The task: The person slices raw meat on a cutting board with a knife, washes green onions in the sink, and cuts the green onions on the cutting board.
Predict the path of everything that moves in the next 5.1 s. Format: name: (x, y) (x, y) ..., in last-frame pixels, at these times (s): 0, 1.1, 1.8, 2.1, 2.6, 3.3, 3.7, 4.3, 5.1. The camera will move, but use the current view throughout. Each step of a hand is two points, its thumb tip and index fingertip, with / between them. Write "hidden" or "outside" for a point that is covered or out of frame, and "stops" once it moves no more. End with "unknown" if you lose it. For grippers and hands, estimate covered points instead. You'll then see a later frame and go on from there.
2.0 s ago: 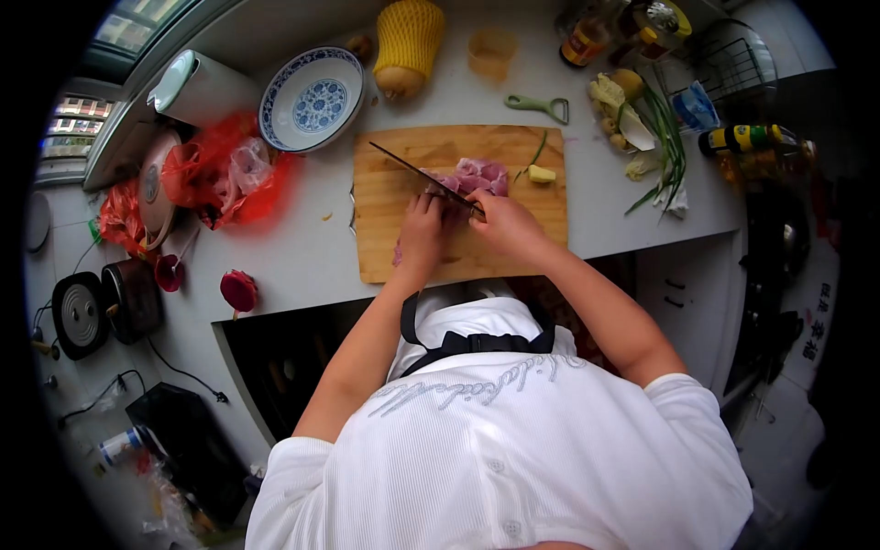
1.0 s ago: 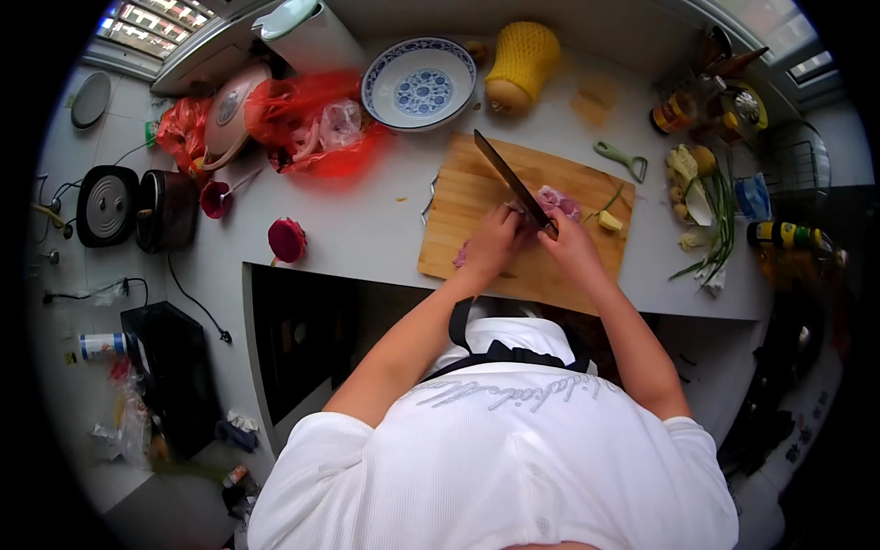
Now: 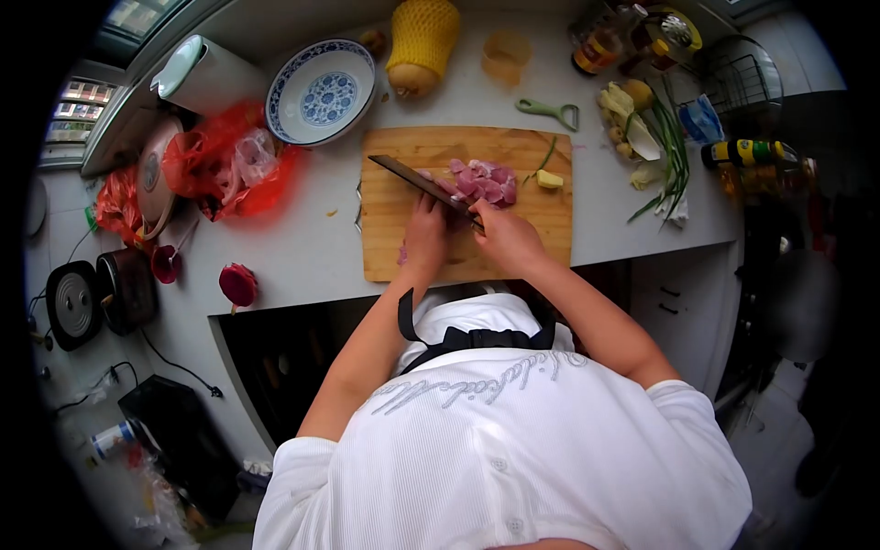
cleaver with wooden handle: (425, 187) (427, 186) (450, 203) (472, 225) (414, 190) (429, 192) (448, 214) (405, 188) (459, 223)
left hand: (458, 217)/(451, 194) (454, 220)/(447, 208) (449, 220)/(441, 204) (445, 221)/(442, 208) (454, 221)/(441, 205) (453, 225)/(442, 206) (448, 228)/(442, 216) (449, 227)/(443, 213) (443, 225)/(439, 208)
right hand: (480, 234)/(480, 214) (475, 232)/(479, 217) (494, 244)/(496, 227) (515, 272)/(518, 257) (466, 236)/(470, 221) (475, 238)/(476, 218) (496, 259)/(494, 238) (456, 230)/(460, 212) (505, 267)/(505, 249)

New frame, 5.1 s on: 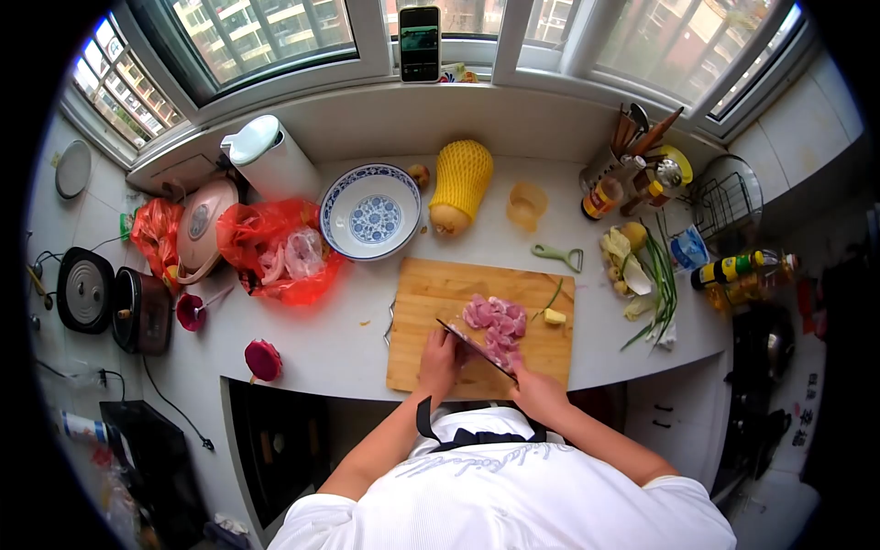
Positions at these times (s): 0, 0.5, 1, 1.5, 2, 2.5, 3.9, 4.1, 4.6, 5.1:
cleaver with wooden handle: (477, 349) (448, 314) (487, 359) (452, 304) (481, 363) (454, 319) (483, 371) (426, 340) (480, 320) (461, 341)
left hand: (462, 349)/(461, 335) (457, 349)/(454, 337) (454, 345)/(449, 341) (451, 346)/(447, 340) (451, 347)/(445, 341) (449, 346)/(445, 341) (452, 359)/(444, 353) (453, 358)/(445, 352) (451, 356)/(447, 334) (455, 346)/(451, 337)
right hand: (512, 388)/(513, 373) (483, 354)/(486, 343) (519, 394)/(523, 383) (482, 347)/(486, 335) (517, 397)/(519, 384) (490, 359)/(493, 345) (520, 399)/(523, 389) (473, 377)/(476, 364) (509, 364)/(512, 355) (503, 378)/(508, 368)

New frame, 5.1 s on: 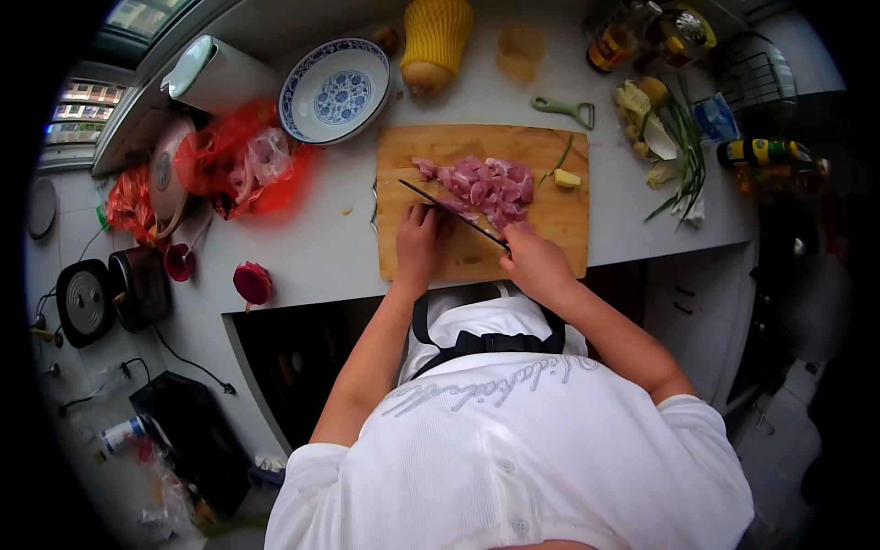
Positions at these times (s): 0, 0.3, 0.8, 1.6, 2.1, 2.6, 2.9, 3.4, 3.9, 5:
cleaver with wooden handle: (455, 214) (470, 225) (429, 204) (428, 193) (471, 227) (425, 195) (471, 231) (424, 188) (475, 238) (450, 228)
left hand: (450, 222)/(444, 212) (448, 222)/(441, 214) (449, 227)/(442, 219) (446, 227)/(439, 220) (443, 226)/(436, 220) (440, 231)/(433, 219) (438, 230)/(431, 223) (438, 230)/(432, 222) (438, 233)/(433, 226) (436, 236)/(434, 230)
right hand: (510, 256)/(516, 243) (517, 264)/(520, 247) (487, 240)/(490, 226) (478, 233)/(483, 218) (515, 261)/(516, 245) (475, 231)/(479, 216) (519, 264)/(522, 251) (470, 228)/(475, 216) (522, 271)/(521, 257) (500, 264)/(501, 251)

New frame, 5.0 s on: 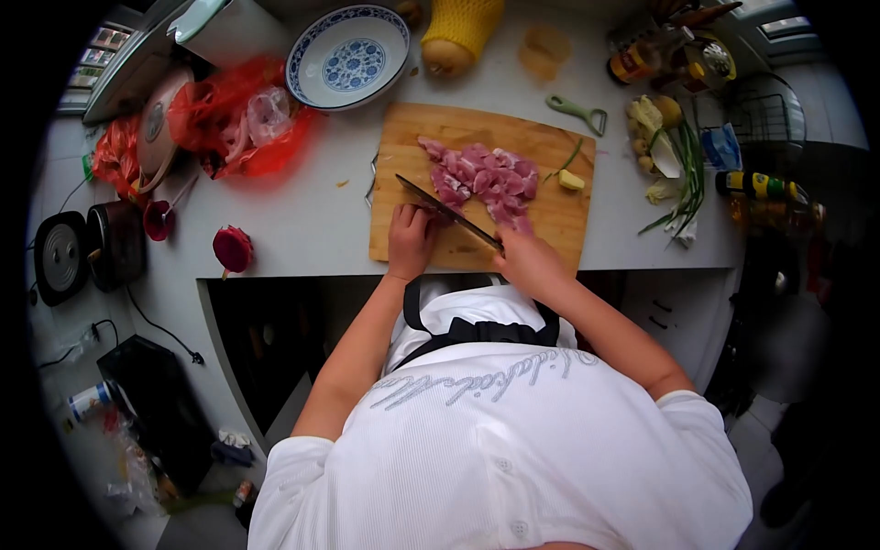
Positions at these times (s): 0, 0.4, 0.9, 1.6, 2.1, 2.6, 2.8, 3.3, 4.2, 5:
cleaver with wooden handle: (451, 214) (418, 196) (441, 216) (465, 233) (440, 194) (466, 236) (411, 198) (574, 186) (558, 234) (560, 226)
raw pink meat: (480, 181) (477, 180) (478, 182) (476, 183) (476, 180) (477, 183) (479, 182) (505, 190) (491, 193) (491, 193)
bunch of green onions: (690, 169) (690, 169) (690, 169) (690, 169) (690, 169) (690, 169) (690, 169) (690, 169) (698, 182) (744, 165)
left hand: (433, 221)/(433, 214) (426, 221)/(425, 212) (427, 223)/(426, 216) (422, 220)/(420, 215) (417, 224)/(414, 217) (419, 223)/(419, 218) (422, 222)/(421, 216) (477, 175)/(476, 153) (687, 175)/(701, 180) (753, 178)/(749, 165)
right hand: (498, 257)/(500, 244) (471, 237)/(476, 224) (494, 257)/(495, 241) (509, 267)/(512, 256) (482, 239)/(488, 225) (512, 273)/(514, 259) (461, 239)/(467, 228) (574, 247)/(579, 234) (548, 284)/(571, 258) (632, 254)/(652, 243)

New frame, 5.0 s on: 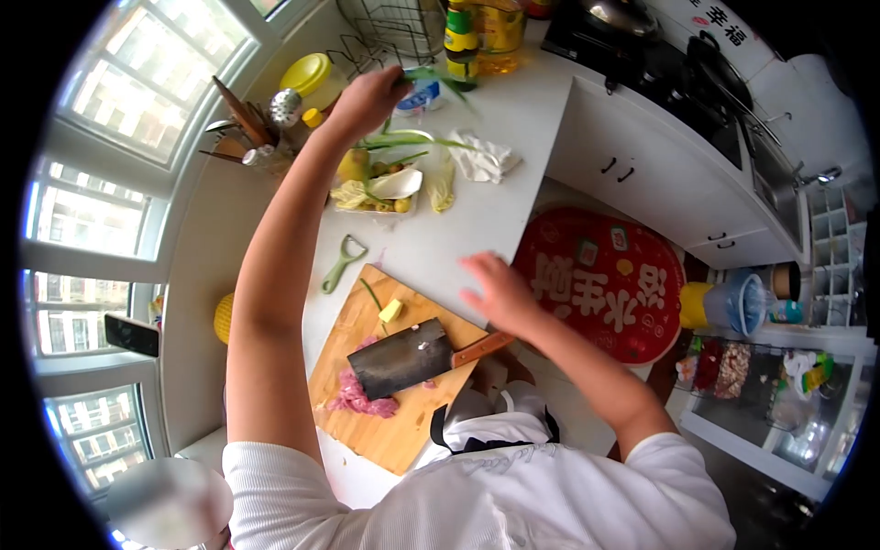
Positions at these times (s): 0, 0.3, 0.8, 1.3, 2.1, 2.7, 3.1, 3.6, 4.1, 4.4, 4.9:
bunch of green onions: (410, 82) (313, 66) (236, 332) (320, 252) (392, 177) (339, 164) (391, 177) (648, 181) (779, 221) (795, 214) (788, 183)
single green onion: (429, 139) (429, 139) (406, 131) (379, 164) (517, 102) (485, 130) stops
left hand: (410, 87)/(397, 87) (294, 26)/(298, 34) (200, 295)/(208, 299) (303, 237)/(314, 209) (397, 167)/(404, 157) (338, 127)/(341, 125) (393, 136)/(402, 133) (671, 190)/(664, 190) (798, 223)/(793, 229) (809, 219)/(806, 225) (799, 184)/(799, 186)
right hand: (462, 294)/(460, 263) (437, 168)/(443, 139) (437, 137)/(440, 138) (416, 171)/(413, 190) (540, 117)/(535, 131) (500, 146)/(494, 143) (497, 147)/(487, 128) (685, 191)/(676, 185) (837, 269)/(832, 276) (821, 229)/(813, 219) (809, 194)/(803, 194)

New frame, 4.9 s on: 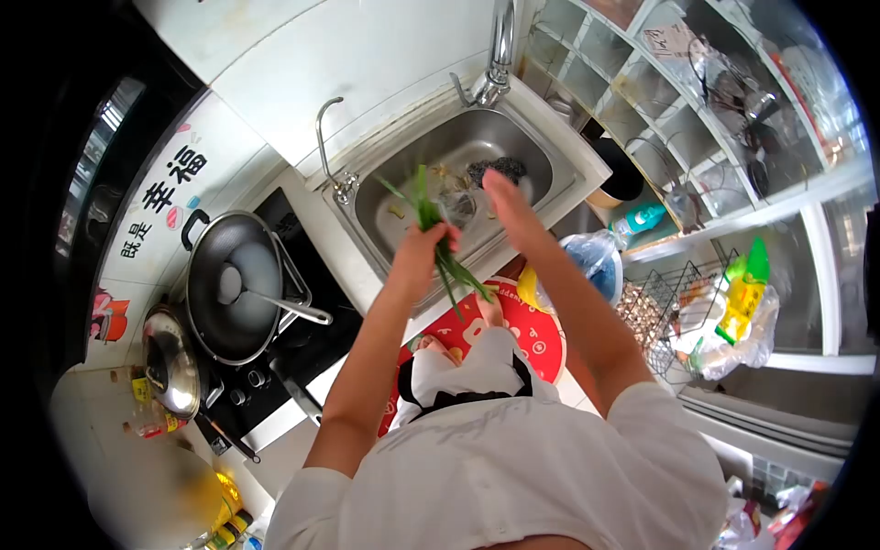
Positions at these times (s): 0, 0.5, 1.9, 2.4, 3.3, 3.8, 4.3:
bunch of green onions: (433, 231) (453, 161) (408, 191) outside outside outside outside
left hand: (443, 225)/(448, 224) (453, 143)/(458, 144) (422, 196)/(425, 190) outside outside outside outside
right hand: (486, 177)/(484, 169) (438, 98)/(445, 81) (461, 144)/(453, 131) (406, 480)/(389, 478) outside outside outside

